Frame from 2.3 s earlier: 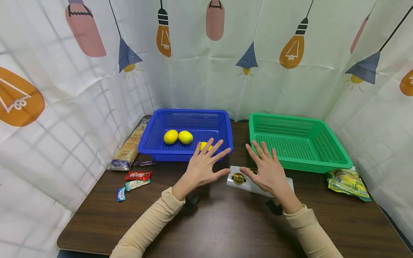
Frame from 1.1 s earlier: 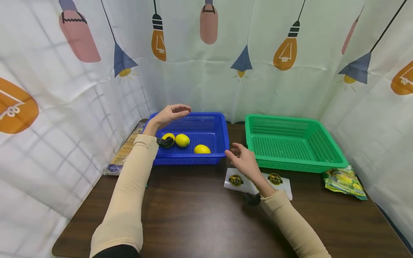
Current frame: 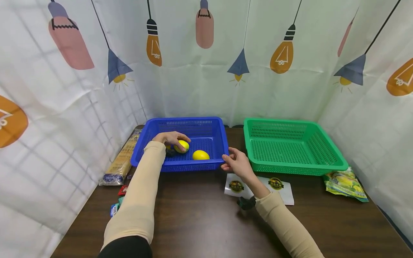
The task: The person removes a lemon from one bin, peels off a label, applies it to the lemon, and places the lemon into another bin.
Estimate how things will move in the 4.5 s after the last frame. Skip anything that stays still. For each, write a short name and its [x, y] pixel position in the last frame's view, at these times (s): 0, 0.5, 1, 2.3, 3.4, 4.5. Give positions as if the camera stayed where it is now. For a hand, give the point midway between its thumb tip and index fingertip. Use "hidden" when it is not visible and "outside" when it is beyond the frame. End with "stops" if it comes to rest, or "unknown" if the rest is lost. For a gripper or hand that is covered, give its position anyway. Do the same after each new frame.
yellow lemon: [183, 146] [185, 139] [192, 126] [236, 209] stops
black and gold sticker: [236, 186] [236, 186] [236, 186] [236, 186] [232, 186] [241, 203]
left hand: [181, 147] [183, 141] [191, 128] [235, 216] [223, 183] [226, 189]
right hand: [219, 153] [219, 153] [219, 152] [229, 185] [229, 187] [233, 198]

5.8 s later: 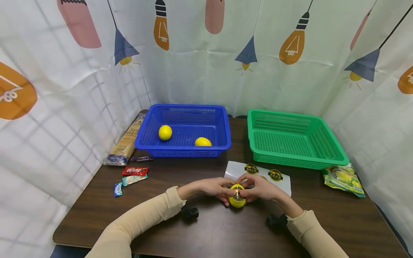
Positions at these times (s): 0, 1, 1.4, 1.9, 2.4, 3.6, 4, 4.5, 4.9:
yellow lemon: [237, 196] [235, 194] [235, 194] [236, 190] [250, 184] [263, 127] stops
black and gold sticker: [238, 196] [237, 196] [236, 194] [236, 189] [251, 183] [264, 125] stops
left hand: [231, 193] [233, 200] [232, 201] [232, 197] [235, 176] [249, 147] [248, 148] [248, 148] [243, 151]
right hand: [232, 191] [227, 188] [228, 188] [229, 191] [244, 184] [257, 126] [255, 129] [256, 129] [254, 112]

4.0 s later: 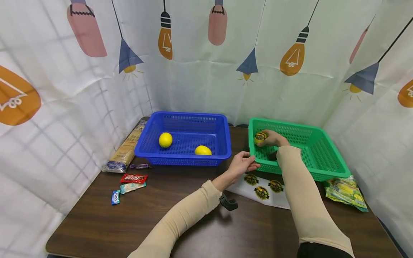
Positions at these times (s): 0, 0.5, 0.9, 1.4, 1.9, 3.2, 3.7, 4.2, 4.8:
yellow lemon: [203, 150] [203, 150] [203, 150] [203, 150] [203, 150] [203, 150] [203, 150] [206, 145] [212, 138]
left hand: [249, 156] [248, 156] [243, 160] [228, 184] [214, 184] [200, 140] [199, 154] [202, 146] [208, 138]
right hand: [255, 138] [257, 138] [255, 120] [235, 166] [228, 190] [220, 149] [220, 150] [219, 149] [224, 147]

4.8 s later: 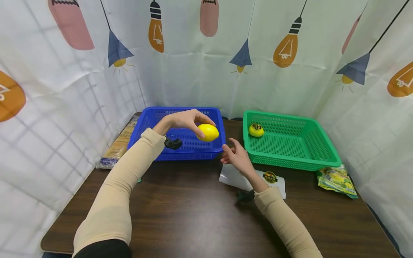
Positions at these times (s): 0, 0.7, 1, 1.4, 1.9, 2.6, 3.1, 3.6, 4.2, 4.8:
yellow lemon: [208, 133] [226, 192] [230, 200] [231, 200] [233, 194] stops
black and gold sticker: [245, 172] [245, 172] [245, 172] [245, 172] [245, 172] [245, 174] [239, 176] [236, 191] [235, 196] [235, 199]
left hand: [204, 133] [223, 192] [228, 201] [228, 201] [229, 178] [227, 169] [227, 170] [225, 173] [229, 198] [228, 202]
right hand: [219, 142] [231, 163] [240, 168] [241, 167] [240, 169] [239, 174] [238, 175] [231, 187] [228, 192] [225, 192]

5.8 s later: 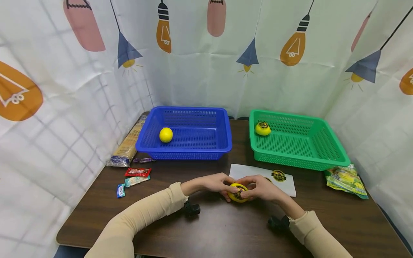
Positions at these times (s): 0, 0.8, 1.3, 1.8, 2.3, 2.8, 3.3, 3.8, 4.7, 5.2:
yellow lemon: [239, 193] [239, 193] [239, 191] [239, 187] [263, 151] [279, 109] [265, 122] [263, 135] [262, 139] [262, 140]
black and gold sticker: [240, 192] [240, 193] [240, 190] [240, 184] [266, 147] [282, 105] [268, 119] [265, 132] [264, 136] [264, 136]
left hand: [233, 194] [232, 192] [231, 187] [224, 166] [236, 163] [247, 158] [252, 153] [252, 154] [252, 154] [247, 159]
right hand: [231, 191] [235, 190] [229, 193] [231, 186] [256, 151] [273, 108] [261, 122] [256, 134] [258, 137] [259, 125]

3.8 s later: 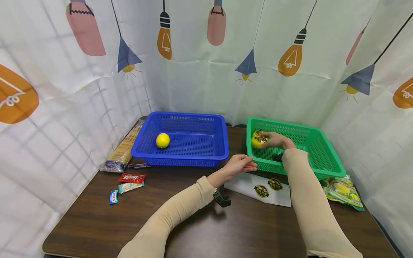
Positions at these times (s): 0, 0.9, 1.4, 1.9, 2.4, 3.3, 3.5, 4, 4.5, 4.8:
yellow lemon: [163, 140] [163, 140] [163, 140] [163, 140] [163, 140] [163, 140] [163, 140] [162, 141] [168, 142] [171, 140]
left hand: [249, 161] [250, 161] [244, 166] [224, 185] [210, 186] [168, 117] [165, 122] [163, 134] [168, 142] [171, 139]
right hand: [254, 142] [256, 145] [257, 132] [231, 176] [224, 175] [218, 148] stops

